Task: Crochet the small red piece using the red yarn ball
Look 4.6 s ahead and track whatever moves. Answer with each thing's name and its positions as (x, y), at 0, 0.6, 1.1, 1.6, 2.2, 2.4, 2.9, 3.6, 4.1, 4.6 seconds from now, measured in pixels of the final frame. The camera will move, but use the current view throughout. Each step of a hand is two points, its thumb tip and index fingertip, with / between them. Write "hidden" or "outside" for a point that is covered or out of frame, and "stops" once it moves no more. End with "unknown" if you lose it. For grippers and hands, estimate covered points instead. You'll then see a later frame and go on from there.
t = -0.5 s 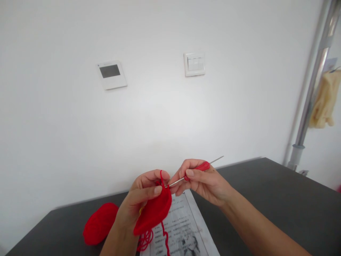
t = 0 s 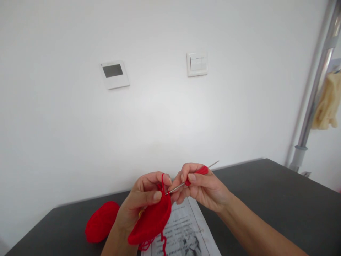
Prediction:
red-handled metal crochet hook: (196, 175) (207, 179) (203, 172) (199, 173) (206, 185) (211, 197) (208, 209) (203, 203) (205, 200) (198, 205)
small red crocheted piece: (152, 220) (160, 199) (157, 218) (158, 215) (160, 211) (161, 206) (159, 202) (160, 199) (160, 197) (161, 191)
left hand: (162, 195)/(168, 183) (168, 180)/(166, 171) (168, 199)/(168, 187) (166, 195)/(167, 184) (169, 191)/(167, 188) (169, 187)/(167, 183) (170, 186)/(169, 177) (171, 184)/(171, 171) (170, 179)/(168, 170) (163, 169)/(166, 165)
right hand: (188, 174)/(184, 181) (182, 181)/(175, 182) (191, 178)/(187, 185) (189, 175)/(185, 180) (183, 188)/(178, 189) (181, 196)/(171, 197) (177, 196)/(167, 192) (177, 193)/(167, 190) (178, 190)/(168, 189) (175, 190)/(166, 186)

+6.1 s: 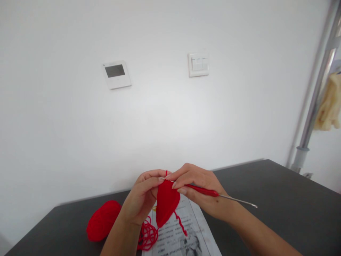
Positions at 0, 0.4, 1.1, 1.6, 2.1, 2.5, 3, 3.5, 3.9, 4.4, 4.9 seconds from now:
red-handled metal crochet hook: (206, 191) (203, 196) (207, 194) (208, 186) (208, 185) (212, 184) (214, 187) stops
small red crocheted piece: (167, 200) (166, 202) (155, 201) (151, 202) (151, 205) (153, 207) (156, 212) (161, 216) (158, 215) (156, 215) (157, 210)
left hand: (168, 179)/(169, 176) (175, 186)/(174, 178) (168, 185)/(168, 175) (167, 189)/(169, 179) (165, 192)/(168, 182) (169, 198)/(171, 188) (173, 203)/(174, 197) (175, 206)/(174, 207) (174, 209)/(172, 207) (173, 208)/(172, 208) (172, 199)/(171, 198)
right hand: (180, 189)/(173, 191) (178, 192)/(171, 194) (180, 192)/(174, 191) (183, 192)/(178, 190) (185, 193)/(180, 192) (189, 195)/(184, 195) (193, 199)/(186, 201) (194, 203)/(189, 204) (192, 205)/(188, 207) (192, 204)/(187, 206) (190, 199)/(184, 203)

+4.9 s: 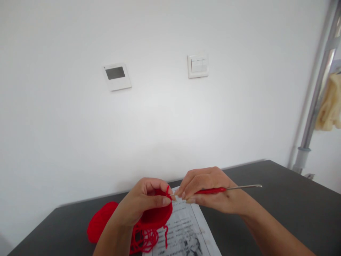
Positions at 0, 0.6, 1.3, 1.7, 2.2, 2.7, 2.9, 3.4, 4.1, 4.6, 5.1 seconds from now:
red-handled metal crochet hook: (212, 191) (213, 190) (208, 184) (204, 183) (204, 186) (212, 196) (209, 194) (202, 196) (200, 180) (200, 175) (207, 175)
small red crocheted piece: (157, 212) (150, 217) (153, 220) (156, 223) (158, 210) (162, 206) (166, 207) (165, 205) (169, 200) (163, 201) (165, 204)
left hand: (171, 201)/(171, 200) (166, 211)/(167, 209) (170, 213)/(170, 211) (171, 215)/(171, 214) (168, 196)/(166, 193) (173, 193)/(171, 191) (176, 194)/(174, 186) (174, 189)/(175, 168) (172, 182)/(171, 167) (168, 183)/(169, 169) (171, 186)/(173, 173)
right hand: (189, 201)/(183, 205) (190, 207)/(185, 210) (188, 200)/(185, 200) (188, 197)/(187, 197) (182, 194)/(180, 193) (185, 193)/(178, 193) (182, 194)/(176, 193) (178, 193)/(172, 192) (179, 183)/(176, 183) (183, 179)/(181, 179) (189, 178)/(184, 183)

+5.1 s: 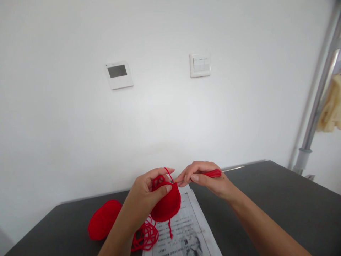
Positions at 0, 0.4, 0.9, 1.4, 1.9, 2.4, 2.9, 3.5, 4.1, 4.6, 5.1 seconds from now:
red-handled metal crochet hook: (209, 174) (210, 176) (209, 182) (198, 203) (198, 191) (196, 195) (193, 197) (199, 193) (195, 210) (194, 205) (193, 203)
small red crocheted piece: (166, 203) (167, 203) (166, 198) (165, 192) (164, 191) (165, 190) (168, 193) (169, 195) (164, 203) (166, 195) (168, 192)
left hand: (173, 184)/(174, 172) (173, 186)/(174, 173) (168, 181)/(172, 172) (162, 177)/(168, 171) (161, 175)/(167, 170) (160, 175)/(167, 169) (164, 177)/(171, 174) (172, 174)/(168, 162) (167, 169)/(166, 173) (166, 166)/(165, 173) (165, 166)/(164, 174)
right hand: (190, 177)/(186, 182) (191, 179)/(186, 186) (185, 182)/(178, 189) (177, 192)/(168, 192) (176, 184)/(170, 187) (175, 185)/(169, 189) (174, 187)/(167, 189) (178, 188)/(173, 184) (173, 198)/(169, 193) (175, 189)/(170, 185) (175, 187)/(170, 185)

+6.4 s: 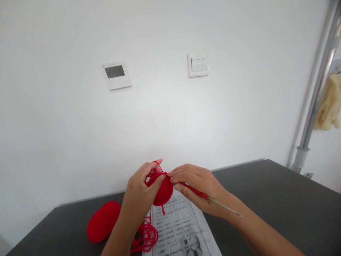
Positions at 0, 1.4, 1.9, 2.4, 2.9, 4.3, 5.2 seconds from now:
red-handled metal crochet hook: (197, 192) (201, 172) (193, 181) (193, 178) (198, 180) (200, 204) (196, 212)
small red crocheted piece: (161, 190) (155, 202) (149, 217) (155, 209) (154, 203) (166, 195) (163, 192)
left hand: (162, 173)/(162, 161) (165, 186)/(168, 172) (161, 198)/(168, 183) (164, 189)/(166, 178) (164, 184)/(163, 181) (170, 175)/(171, 167) (164, 168)/(164, 172)
right hand: (177, 187)/(169, 185) (189, 171)/(182, 180) (189, 178)/(182, 186) (187, 176)/(182, 181) (186, 178)/(181, 181) (177, 189)/(170, 187) (174, 198)/(170, 194)

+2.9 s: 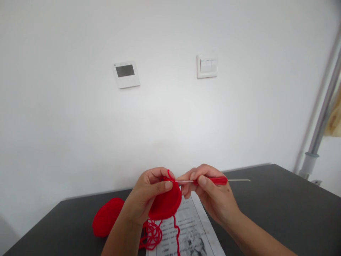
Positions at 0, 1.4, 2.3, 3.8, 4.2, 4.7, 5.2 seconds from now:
red-handled metal crochet hook: (211, 181) (212, 204) (208, 212) (214, 199) (215, 200) (221, 192) (227, 190)
small red crocheted piece: (165, 201) (175, 194) (173, 191) (166, 201) (167, 201) (161, 199) (160, 204)
left hand: (175, 183)/(173, 180) (179, 174)/(180, 167) (174, 167)/(173, 171) (179, 184)/(176, 172) (180, 185)/(177, 172) (174, 186)/(173, 174) (174, 195)/(179, 184)
right hand: (198, 178)/(193, 181) (187, 188)/(181, 186) (184, 197)/(181, 193) (187, 196)/(180, 192) (186, 195)/(181, 192) (193, 192)/(186, 189) (199, 197)/(195, 197)

